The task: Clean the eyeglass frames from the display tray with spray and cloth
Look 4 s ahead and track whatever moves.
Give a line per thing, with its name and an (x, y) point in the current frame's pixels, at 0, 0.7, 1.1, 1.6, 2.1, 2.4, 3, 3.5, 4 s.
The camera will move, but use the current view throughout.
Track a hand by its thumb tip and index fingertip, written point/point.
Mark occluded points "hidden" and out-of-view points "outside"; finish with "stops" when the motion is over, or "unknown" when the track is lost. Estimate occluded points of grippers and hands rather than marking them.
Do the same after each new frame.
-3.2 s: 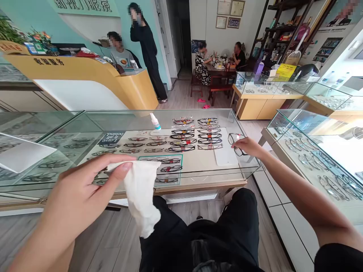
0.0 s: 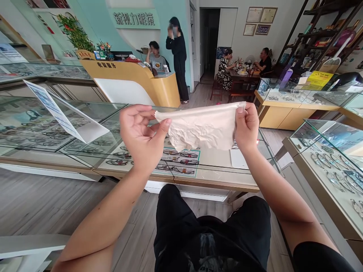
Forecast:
cream cleaning cloth: (200, 128) (209, 142) (210, 161) (211, 154) (218, 159) (222, 164) (219, 160) (219, 164) (221, 164)
left hand: (178, 120)/(147, 110) (179, 140)/(172, 132) (194, 150)/(190, 150) (192, 145)/(191, 143) (214, 148)/(213, 140) (229, 149)/(219, 146) (215, 140)/(207, 140) (207, 144)/(202, 145) (205, 147)/(201, 149)

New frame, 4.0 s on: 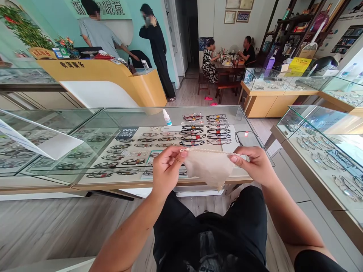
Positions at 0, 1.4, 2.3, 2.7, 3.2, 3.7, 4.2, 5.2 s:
cream cleaning cloth: (208, 166) (207, 155) (205, 155) (203, 155) (203, 154) (203, 155) (204, 153) (200, 157)
left hand: (189, 151)/(186, 152) (196, 151)/(195, 153) (188, 149)/(187, 152) (193, 153)/(187, 149) (190, 157)/(189, 151) (190, 159)/(192, 153) (196, 160)/(202, 160) (189, 153)/(191, 151)
right hand: (229, 157)/(235, 167) (220, 147)/(219, 151) (218, 153)/(217, 156) (216, 155)/(214, 156) (217, 156)/(214, 157) (218, 158)/(213, 159) (214, 171)/(208, 157) (206, 159)/(207, 155)

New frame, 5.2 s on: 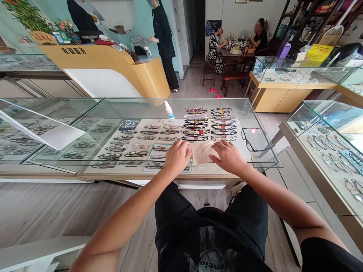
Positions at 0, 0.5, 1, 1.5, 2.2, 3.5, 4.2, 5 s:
cream cleaning cloth: (203, 153) (208, 152) (208, 152) (207, 154) (199, 130) (206, 105) stops
black-framed eyeglasses: (254, 140) (251, 140) (251, 140) (256, 136) (234, 124) (209, 107) stops
left hand: (192, 149)/(194, 147) (195, 146)/(191, 144) (194, 147)/(194, 144) (201, 147)/(195, 145) (196, 115)/(194, 118) (210, 107)/(204, 106) (207, 106)/(205, 111) (211, 104)/(205, 109)
right hand: (209, 155)/(210, 151) (247, 136)/(251, 141) (244, 139)/(247, 143) (253, 133)/(253, 136) (233, 120)/(230, 125) (208, 115)/(209, 123) (206, 112)/(207, 121) (208, 110)/(205, 121)

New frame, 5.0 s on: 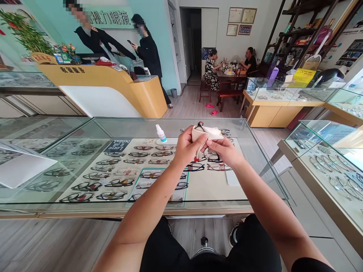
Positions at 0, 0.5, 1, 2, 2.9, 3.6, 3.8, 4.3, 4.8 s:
cream cleaning cloth: (205, 136) (206, 133) (210, 134) (204, 139) (206, 135) (202, 140) (202, 139) (206, 141) (210, 149)
black-framed eyeglasses: (205, 138) (206, 135) (209, 137) (208, 139) (206, 139) (205, 141) (205, 140) (219, 130) (214, 134)
left hand: (210, 134)/(203, 137) (213, 137)/(205, 134) (208, 139)/(206, 137) (203, 131)/(201, 138) (209, 142)/(203, 137) (205, 136)/(199, 138) (200, 130)/(199, 139) (205, 135)/(210, 141) (214, 142)/(215, 149)
right hand: (206, 141)/(202, 151) (208, 139)/(204, 147) (210, 141)/(208, 148) (208, 140)/(206, 150) (206, 141)/(203, 149) (203, 144)/(201, 149) (204, 140)/(201, 150) (225, 129)/(220, 135) (216, 133)/(212, 137)

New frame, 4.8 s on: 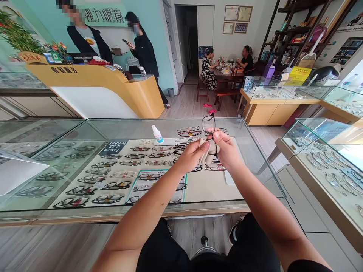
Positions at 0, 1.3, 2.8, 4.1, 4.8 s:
cream cleaning cloth: (208, 150) (210, 150) (208, 154) (168, 162) (130, 170)
black-framed eyeglasses: (210, 134) (212, 135) (210, 135) (232, 129) (213, 147)
left hand: (211, 142)/(212, 150) (215, 150)/(214, 141) (214, 146)/(209, 147) (159, 149)/(166, 153) (211, 159)/(200, 128)
right hand: (213, 133)/(208, 137) (213, 136)/(210, 141) (209, 137)/(209, 142) (237, 130)/(234, 134) (221, 147)/(225, 153)

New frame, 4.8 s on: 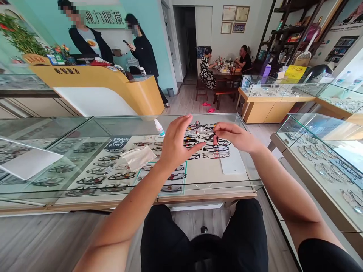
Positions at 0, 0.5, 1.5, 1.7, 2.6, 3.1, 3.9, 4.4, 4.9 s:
black-framed eyeglasses: (206, 134) (224, 102) (207, 75) (205, 75) (208, 79) (206, 81) (203, 77) (206, 79) (206, 78)
left hand: (205, 145)/(195, 118) (218, 114)/(207, 86) (200, 91)/(178, 56) (199, 91)/(173, 55) (198, 84)/(185, 73) (201, 94)/(179, 69) (195, 94)/(177, 67) (200, 89)/(180, 69) (200, 90)/(180, 65)
right hand: (212, 133)/(217, 139) (226, 97)/(228, 108) (219, 88)/(228, 62) (219, 89)/(228, 59) (216, 87)/(226, 68) (214, 91)/(221, 72) (213, 91)/(223, 67) (217, 87)/(224, 70) (235, 76)/(228, 72)

